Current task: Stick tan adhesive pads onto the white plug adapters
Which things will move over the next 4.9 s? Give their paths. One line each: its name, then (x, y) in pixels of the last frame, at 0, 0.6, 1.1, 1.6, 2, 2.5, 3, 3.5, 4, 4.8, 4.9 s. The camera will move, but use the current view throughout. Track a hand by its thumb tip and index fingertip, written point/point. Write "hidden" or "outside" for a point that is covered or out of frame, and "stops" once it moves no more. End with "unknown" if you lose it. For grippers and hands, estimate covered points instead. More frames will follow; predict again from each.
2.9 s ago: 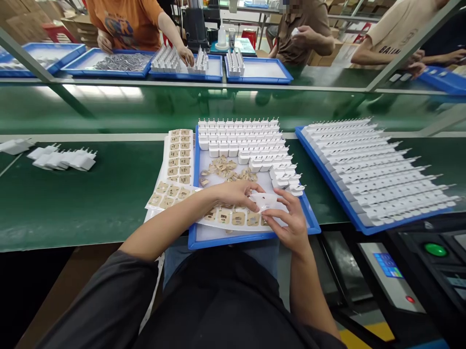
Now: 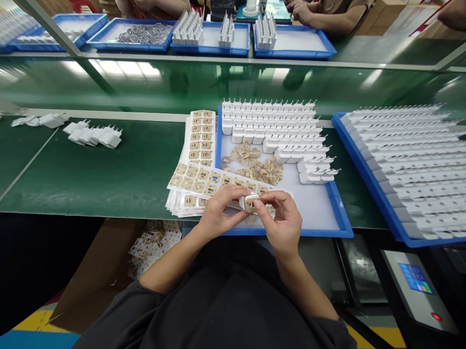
white plug adapter: (249, 203) (248, 202) (246, 201) (244, 202) (246, 202) (202, 183) (110, 172) (103, 174) stops
sheet of tan adhesive pads: (224, 185) (224, 185) (224, 185) (224, 185) (224, 185) (233, 191) (224, 191) (235, 196) (230, 196) (227, 197) (227, 197)
tan adhesive pad: (250, 204) (248, 203) (247, 207) (244, 206) (246, 204) (198, 185) hidden hidden hidden hidden hidden
tan adhesive pad: hidden hidden hidden hidden hidden (271, 211) (271, 211) (271, 211) (276, 212) (284, 212) (285, 212)
left hand: (251, 209)/(252, 196) (249, 208)/(248, 196) (245, 206)/(247, 202) (246, 207)/(242, 200) (249, 210)/(243, 198) (210, 188)/(194, 168) (128, 174)/(108, 181) (218, 186)/(219, 161) (268, 203)/(282, 188) (272, 209)/(286, 192) (271, 209)/(286, 192)
right hand: (257, 201)/(261, 199) (259, 195)/(263, 191) (251, 200)/(252, 197) (251, 202)/(246, 193) (252, 205)/(249, 205) (280, 178)/(280, 167) (275, 198)/(271, 188) (275, 201)/(274, 188) (275, 206)/(273, 203) (275, 208)/(278, 207) (277, 208)/(279, 208)

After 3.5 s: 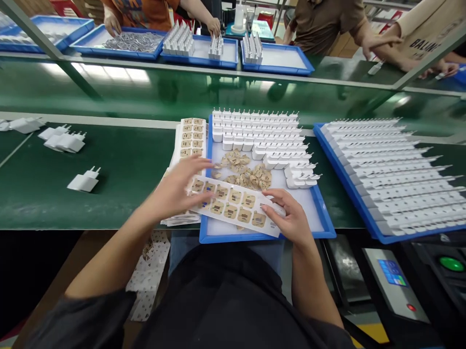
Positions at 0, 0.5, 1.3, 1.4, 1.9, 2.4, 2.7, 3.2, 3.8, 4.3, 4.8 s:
white plug adapter: hidden hidden hidden hidden hidden hidden hidden (309, 189) (255, 211) (252, 219) (250, 217)
tan adhesive pad: (258, 220) (264, 218) (271, 216) (273, 216) (271, 214) (275, 218) (301, 214) (308, 215) (252, 230) (249, 220) (248, 218)
left hand: (209, 193)/(210, 168) (257, 208)/(271, 193) (261, 213)/(274, 197) (261, 214)/(274, 197) (261, 214)/(274, 198) (260, 210)/(272, 197) (273, 194)/(279, 181) (296, 199)/(291, 184) (243, 222)/(247, 197) (247, 225)/(251, 204) (248, 226)/(251, 205)
right hand: (264, 206)/(262, 193) (264, 211)/(262, 207) (264, 213)/(267, 212) (266, 213)/(267, 212) (270, 215)/(269, 210) (282, 216)/(278, 216) (301, 213)/(300, 212) (302, 213)/(301, 211) (253, 224)/(250, 224) (256, 214)/(253, 213) (255, 213)/(252, 212)

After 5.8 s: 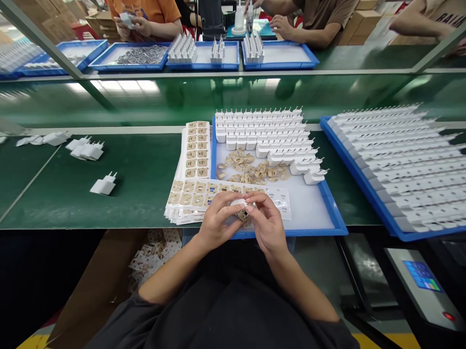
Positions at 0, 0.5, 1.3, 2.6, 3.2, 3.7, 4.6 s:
white plug adapter: (242, 208) (244, 212) (150, 178) (106, 180) stops
sheet of tan adhesive pads: (226, 196) (226, 196) (228, 196) (223, 204) (223, 206) (226, 208) (229, 208)
tan adhesive pad: (243, 215) (245, 215) (152, 183) hidden hidden hidden hidden
left hand: (245, 215)/(247, 207) (249, 220)/(246, 206) (160, 183)/(152, 174) (254, 199)/(262, 186) (256, 200)/(262, 183) (264, 209)/(270, 185) (261, 207)/(269, 184)
right hand: (247, 206)/(247, 204) (252, 208)/(249, 206) (267, 182)/(266, 173) (265, 195)/(260, 189) (264, 201)/(260, 201) (262, 204)/(265, 199) (269, 203)/(264, 198)

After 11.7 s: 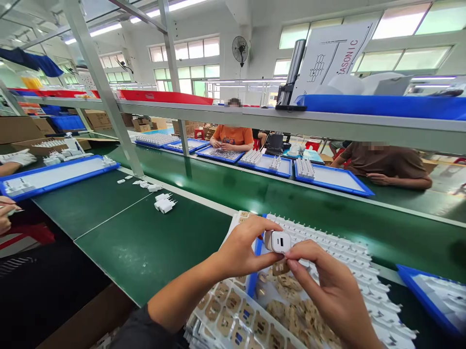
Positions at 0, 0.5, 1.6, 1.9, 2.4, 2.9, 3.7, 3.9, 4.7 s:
white plug adapter: (277, 241) (275, 237) (277, 237) (275, 235) (277, 236) (276, 236) (279, 240) (276, 243) (287, 244)
tan adhesive pad: (280, 268) (284, 253) (282, 265) (280, 268) (285, 266) (293, 273) (289, 251) (290, 251) (293, 248)
left hand: (282, 256)/(283, 233) (272, 245)/(278, 227) (279, 246)/(276, 230) (279, 247)/(269, 225) (276, 250)/(272, 224) (284, 254)/(276, 226) (280, 255)/(284, 230) (283, 256)/(277, 231) (285, 257)/(287, 234)
right hand: (291, 262)/(286, 262) (295, 248)/(291, 247) (291, 258)/(286, 259) (288, 258)/(284, 258) (292, 258)/(289, 259) (298, 263)/(295, 267) (297, 244)/(295, 244) (296, 244)/(294, 245) (301, 239)/(299, 239)

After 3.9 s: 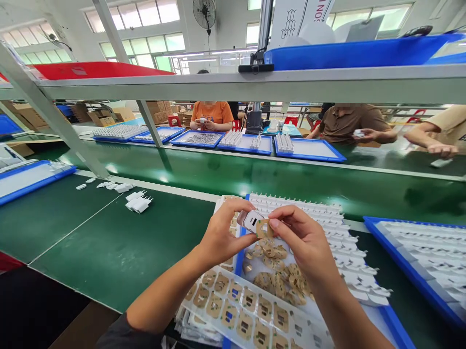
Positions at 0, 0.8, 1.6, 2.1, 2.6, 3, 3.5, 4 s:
white plug adapter: (253, 222) (263, 222) (262, 223) (261, 224) (260, 224) (258, 215) (263, 218) (265, 222)
tan adhesive pad: (265, 229) (269, 225) (266, 224) (264, 224) (262, 226) (259, 217) (265, 228) (266, 227)
left hand: (261, 234)/(252, 210) (261, 235)/(261, 212) (260, 232)/(262, 213) (260, 232)/(264, 215) (259, 233)/(265, 217) (256, 228)/(253, 213) (263, 233)/(263, 231) (264, 235)/(262, 226)
right hand: (270, 221)/(269, 222) (276, 214)/(275, 214) (273, 216)/(272, 217) (269, 217)/(270, 216) (267, 218)/(268, 218) (261, 224)/(262, 207) (268, 224)/(269, 220) (273, 220)/(269, 211)

